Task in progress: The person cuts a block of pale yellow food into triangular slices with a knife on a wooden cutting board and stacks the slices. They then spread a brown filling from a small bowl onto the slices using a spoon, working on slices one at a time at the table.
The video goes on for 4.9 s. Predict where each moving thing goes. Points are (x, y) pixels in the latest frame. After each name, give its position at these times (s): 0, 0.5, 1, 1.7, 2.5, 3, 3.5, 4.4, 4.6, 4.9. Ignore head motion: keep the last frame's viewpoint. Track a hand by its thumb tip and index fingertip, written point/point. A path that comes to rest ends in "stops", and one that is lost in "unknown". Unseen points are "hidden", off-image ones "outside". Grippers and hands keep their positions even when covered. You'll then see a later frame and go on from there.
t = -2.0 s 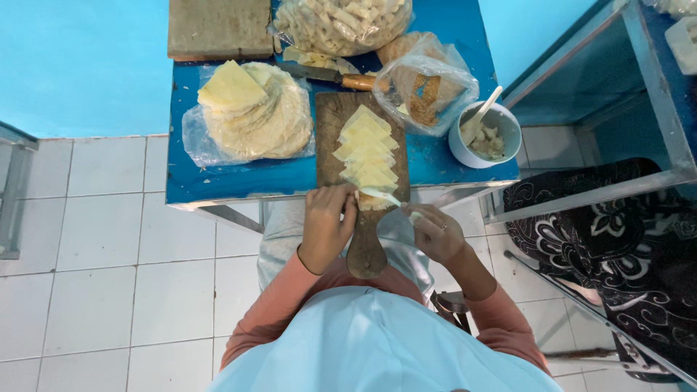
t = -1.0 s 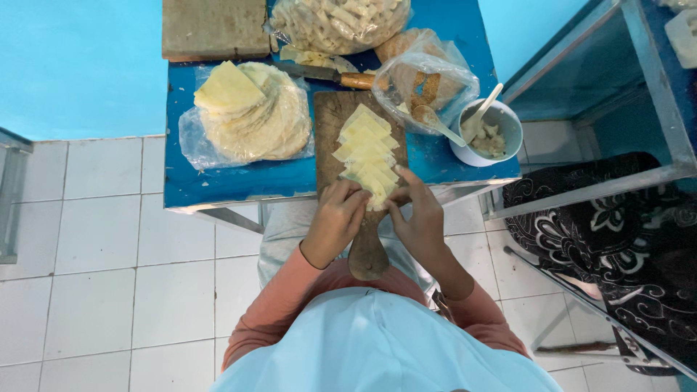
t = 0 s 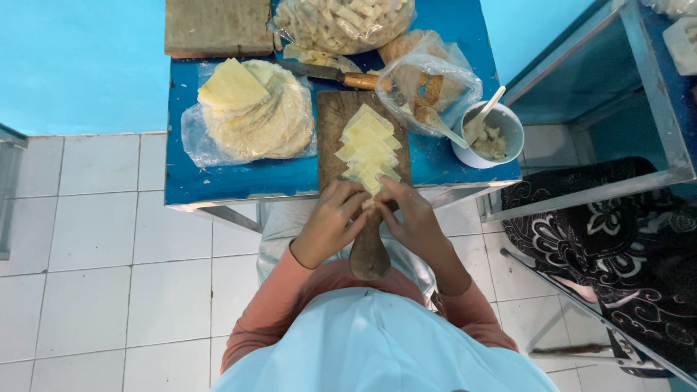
pale yellow triangular wrapper: (370, 200) (372, 197) (370, 192) (369, 186) (377, 162) (403, 134) hidden hidden hidden hidden
left hand: (365, 214)/(368, 198) (364, 197)/(367, 188) (362, 201)/(364, 193) (363, 186)/(365, 182) (368, 174)/(367, 154) (360, 177)/(340, 144) (344, 176)/(330, 151) (346, 180)/(336, 163) stops
right hand: (378, 206)/(385, 177) (378, 196)/(391, 162) (376, 201)/(382, 174) (373, 192)/(379, 160) (387, 169)/(408, 136) (399, 143)/(399, 89) outside (481, 164)/(499, 162) (481, 166)/(504, 161) (479, 166)/(513, 149)

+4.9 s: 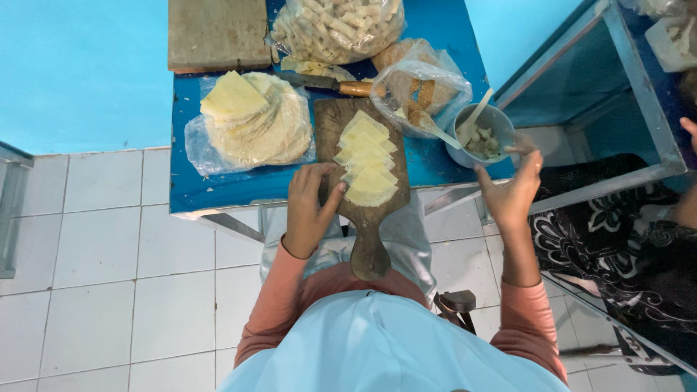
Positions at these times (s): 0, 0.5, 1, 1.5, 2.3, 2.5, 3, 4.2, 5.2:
white plastic filling spoon: (435, 128) (438, 118) (436, 115) (429, 112) (443, 123) (411, 159) (392, 186) (436, 131) (436, 131)
left hand: (344, 185)/(334, 168) (345, 190)/(338, 172) (348, 193)/(340, 175) (346, 194)/(338, 175) (356, 204)/(343, 182) (358, 205)/(348, 191) (357, 192)/(351, 187) (368, 199)/(369, 189) (373, 205)/(373, 192)
right hand: (475, 167)/(507, 149) (454, 124)/(463, 103) (445, 115)/(451, 97) (437, 116)/(443, 95) (471, 134)/(478, 118) (446, 162)/(447, 145) (425, 193)/(427, 185) (391, 197)/(400, 168) (387, 205)/(391, 175)

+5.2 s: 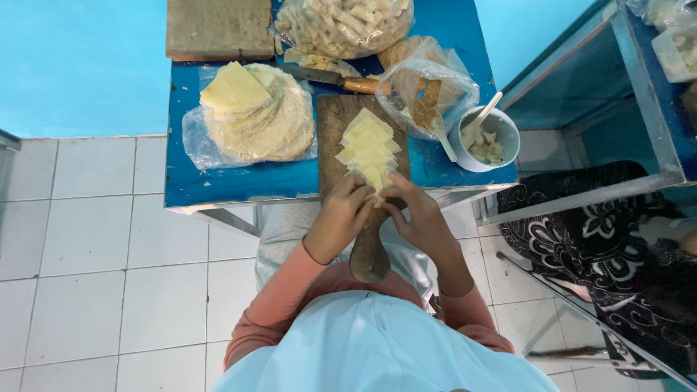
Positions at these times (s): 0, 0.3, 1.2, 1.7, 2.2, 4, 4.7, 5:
white plastic filling spoon: (440, 132) (440, 132) (440, 132) (440, 132) (440, 132) (440, 132) (444, 117) (446, 104)
pale yellow triangular wrapper: (376, 193) (376, 189) (370, 187) (371, 185) (369, 173) hidden hidden hidden
left hand: (373, 204)/(374, 191) (369, 205)/(371, 193) (364, 197)/(366, 187) (362, 185)/(365, 182) (364, 180)/(364, 173) (346, 175)/(336, 151) (358, 180)/(348, 172) (360, 175)/(353, 162)
right hand: (386, 205)/(393, 174) (384, 196)/(398, 162) (379, 193)/(378, 161) (377, 188)/(380, 156) (375, 179)/(374, 153) outside (448, 133)/(444, 108) (454, 110)/(454, 89)

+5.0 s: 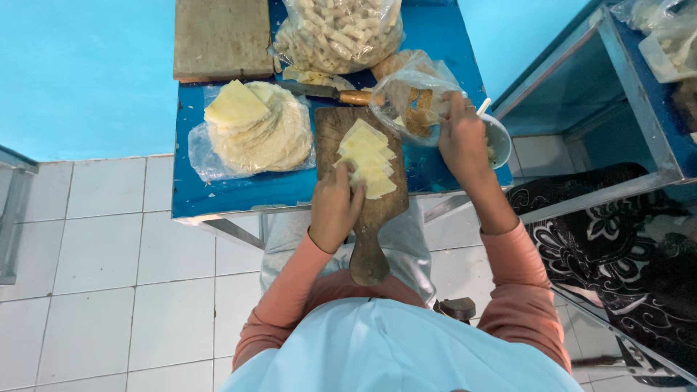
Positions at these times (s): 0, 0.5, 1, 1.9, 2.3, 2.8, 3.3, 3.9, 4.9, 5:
white plastic filling spoon: (439, 112) (438, 108) (444, 116) (380, 190) (433, 138) (423, 125) stops
left hand: (360, 183)/(352, 172) (354, 184)/(350, 170) (354, 185)/(348, 169) (349, 179)/(345, 166) (351, 183)/(352, 176) (360, 192)/(364, 185) (358, 194)/(364, 186) (362, 202)/(364, 189) (361, 194)/(362, 187) (361, 193)/(361, 186)
right hand: (449, 118)/(447, 98) (439, 113)/(440, 97) (464, 110)/(472, 93) (407, 207)/(402, 204) (448, 152)/(455, 148) (388, 194)/(396, 167) (380, 191)/(396, 156) (377, 203)/(375, 172) (373, 196)/(376, 172) (373, 193)/(375, 168)

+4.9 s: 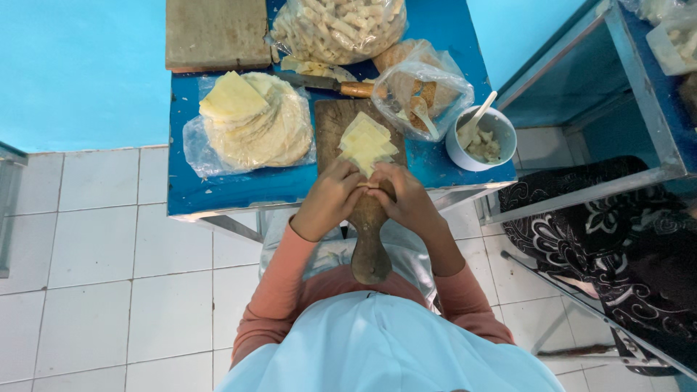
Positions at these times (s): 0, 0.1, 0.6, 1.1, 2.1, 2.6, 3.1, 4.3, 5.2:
white plastic filling spoon: (426, 119) (426, 119) (426, 119) (426, 119) (426, 119) (426, 119) (426, 119) (438, 100) (451, 106)
pale yellow triangular wrapper: (367, 182) (367, 180) (368, 170) (366, 165) (382, 173) (381, 176) hidden hidden hidden
left hand: (361, 189)/(362, 182) (361, 188)/(362, 181) (358, 176)/(360, 175) (358, 171)/(359, 166) (378, 177)/(363, 141) (344, 171)/(335, 145) (345, 177)/(335, 152) (356, 168)/(350, 151) (353, 168)/(350, 149)
right hand: (373, 190)/(377, 167) (373, 188)/(375, 162) (372, 178)/(372, 157) (374, 172)/(370, 153) (384, 173)/(391, 133) (386, 182)/(373, 136) unknown

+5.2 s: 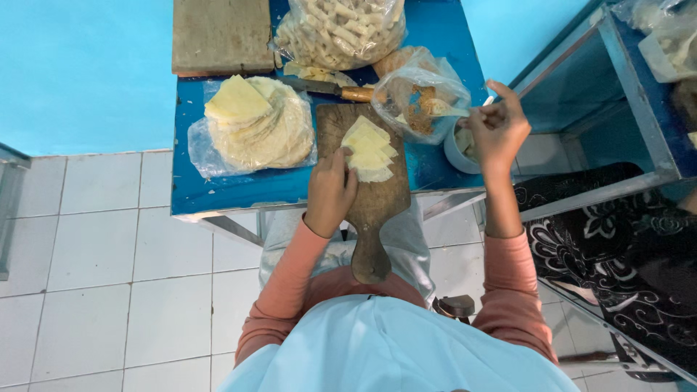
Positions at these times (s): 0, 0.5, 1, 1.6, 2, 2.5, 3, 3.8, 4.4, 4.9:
white plastic filling spoon: (449, 111) (393, 164) (394, 165) (433, 142) (439, 127) (438, 142) stops
pale yellow triangular wrapper: (374, 171) (374, 171) (376, 172) (375, 169) (377, 169) (376, 169) (368, 164) (368, 163) (365, 161) (367, 156)
left hand: (353, 171)/(351, 152) (353, 170)/(355, 155) (356, 176)/(367, 162) (357, 168)/(362, 155) (361, 169)/(368, 156) (363, 174)/(366, 168) (364, 175)/(367, 166) (363, 172)/(366, 164) (361, 175)/(361, 167) (360, 164)/(363, 160)
right hand: (472, 110)/(488, 84) (422, 162)/(431, 139) (421, 163)/(429, 142) (463, 146)/(477, 127) (440, 144)/(455, 124) (387, 173)/(395, 144) (372, 178)/(376, 160) (375, 172)/(375, 144) (374, 171)/(372, 143) (375, 163)/(367, 134)

